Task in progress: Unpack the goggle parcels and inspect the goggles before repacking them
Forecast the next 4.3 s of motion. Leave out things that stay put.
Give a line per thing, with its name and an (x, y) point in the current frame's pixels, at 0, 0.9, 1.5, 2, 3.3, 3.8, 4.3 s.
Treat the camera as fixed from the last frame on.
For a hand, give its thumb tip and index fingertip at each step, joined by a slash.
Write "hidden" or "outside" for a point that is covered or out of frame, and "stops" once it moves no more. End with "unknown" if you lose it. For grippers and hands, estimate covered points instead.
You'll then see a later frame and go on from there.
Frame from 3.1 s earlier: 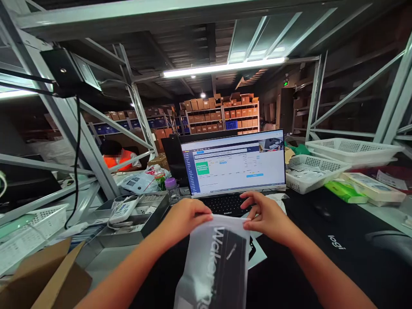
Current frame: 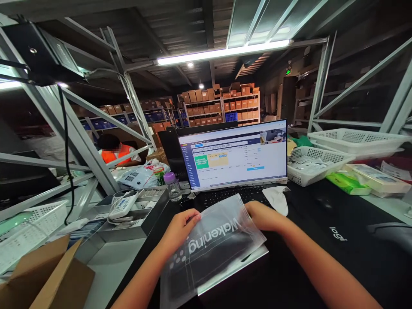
frosted Wakening zip bag: (209, 247) (226, 256) stops
black fabric headband: (216, 256) (268, 219) (240, 213) (225, 230) (229, 221) (224, 212) (224, 223)
left hand: (201, 215)/(199, 224) (264, 203)/(262, 206) (214, 201)/(213, 200) (200, 229)/(198, 232) (206, 220)/(206, 215) (200, 211)/(193, 198) (200, 226)/(198, 229)
right hand: (246, 226)/(246, 225) (267, 205)/(269, 199) (280, 206)/(263, 195) (253, 219)/(257, 217) (262, 204)/(254, 197) (257, 213)/(250, 189) (259, 224)/(246, 201)

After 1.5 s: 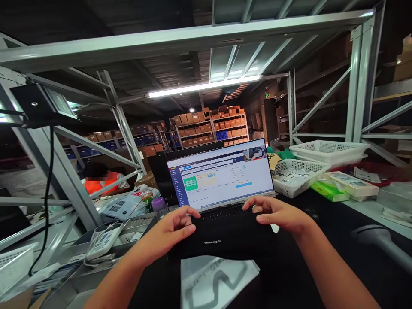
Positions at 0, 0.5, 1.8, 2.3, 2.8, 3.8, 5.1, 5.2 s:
frosted Wakening zip bag: (216, 281) (216, 281) (216, 281) (216, 281) (216, 281) (216, 281) (182, 296) (180, 299)
black fabric headband: (222, 233) (211, 254) (215, 243) (211, 235) (212, 247) (215, 232) (264, 221) (260, 221)
left hand: (197, 223)/(198, 222) (185, 256)/(184, 260) (191, 246)/(193, 241) (186, 236)/(181, 223) (187, 253)/(185, 257) (188, 250)/(193, 252) stops
right hand: (256, 221)/(244, 212) (236, 238)/(242, 236) (245, 221)/(239, 215) (244, 232)/(237, 207) (248, 243)/(235, 221) (241, 204)/(242, 201) (272, 190)/(262, 193) (270, 191)/(261, 193)

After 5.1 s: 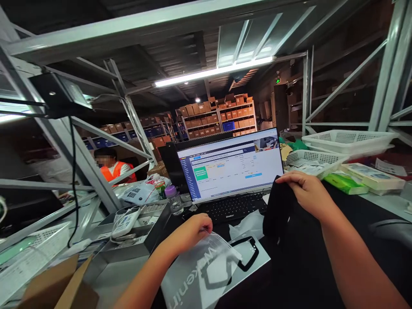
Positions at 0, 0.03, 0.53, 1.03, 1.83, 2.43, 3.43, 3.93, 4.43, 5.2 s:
frosted Wakening zip bag: (198, 273) (197, 275) (177, 289) (179, 246) (175, 251) (165, 235) (190, 234) (188, 239) (180, 241) (160, 237)
black fabric headband: (277, 210) (273, 210) (256, 207) hidden hidden (177, 192) (149, 179) (179, 184) (183, 229) (178, 227)
left hand: (204, 235)/(210, 237) (202, 235)/(208, 237) (176, 235)/(181, 237) (164, 213)/(167, 214) (157, 222)/(166, 221) (148, 232)/(163, 217) (170, 224)/(186, 215) (172, 224)/(181, 222) (163, 220)/(173, 216) (147, 200)/(139, 180)
right hand: (286, 180)/(276, 183) (284, 181)/(274, 183) (262, 186)/(246, 181) unknown

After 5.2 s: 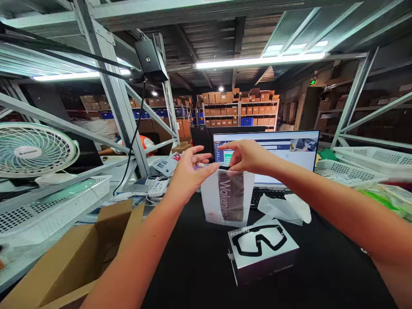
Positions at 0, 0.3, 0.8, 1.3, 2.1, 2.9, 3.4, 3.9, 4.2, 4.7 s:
frosted Wakening zip bag: (227, 197) (232, 184) (236, 196) (240, 198) (239, 200) (239, 203) (237, 205) stops
black fabric headband: (232, 195) (236, 182) (237, 197) (240, 198) (242, 201) (240, 204) (241, 208) (236, 208) stops
left hand: (216, 166)/(203, 149) (221, 176)/(217, 167) (218, 172)/(223, 176) (234, 187)/(233, 183) (220, 177)/(230, 178) (241, 194)/(235, 174) (240, 194)/(235, 180) (236, 189)/(232, 187) (235, 190)/(233, 187) (231, 187)/(228, 183)
right hand: (229, 173)/(217, 150) (233, 169)/(221, 150) (236, 179)/(218, 160) (239, 178)/(215, 168) (240, 183)/(234, 191) (243, 186)/(237, 184) (241, 188)/(231, 191) (242, 183)/(240, 188) (240, 186)/(245, 197) (242, 190)/(256, 193)

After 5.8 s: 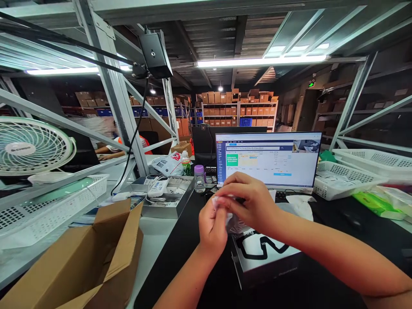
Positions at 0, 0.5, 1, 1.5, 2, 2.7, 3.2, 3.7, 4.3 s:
frosted Wakening zip bag: (235, 220) (226, 211) (223, 206) (217, 198) (196, 247) (199, 240) (213, 224) stops
black fabric headband: (238, 224) (236, 216) (232, 210) (229, 210) (200, 251) (208, 237) (220, 226) stops
Wakening goggle box: (265, 256) (265, 256) (265, 256) (265, 256) (265, 256) (265, 256) (265, 256) (262, 246) (267, 234)
left hand: (223, 199)/(232, 195) (198, 197)/(212, 203) (185, 190)/(199, 195) (217, 196)/(207, 184) (194, 216)/(181, 201) (216, 248)/(210, 229) (212, 239)/(206, 226) (245, 266)/(230, 226) (265, 255)/(246, 210)
right hand: (220, 199)/(215, 199) (235, 193)/(233, 195) (240, 194)/(240, 176) (222, 176)/(220, 175) (251, 200)/(249, 199) (271, 219)/(267, 220) (301, 212)/(293, 204) (297, 245)/(272, 214) (275, 259)/(268, 207)

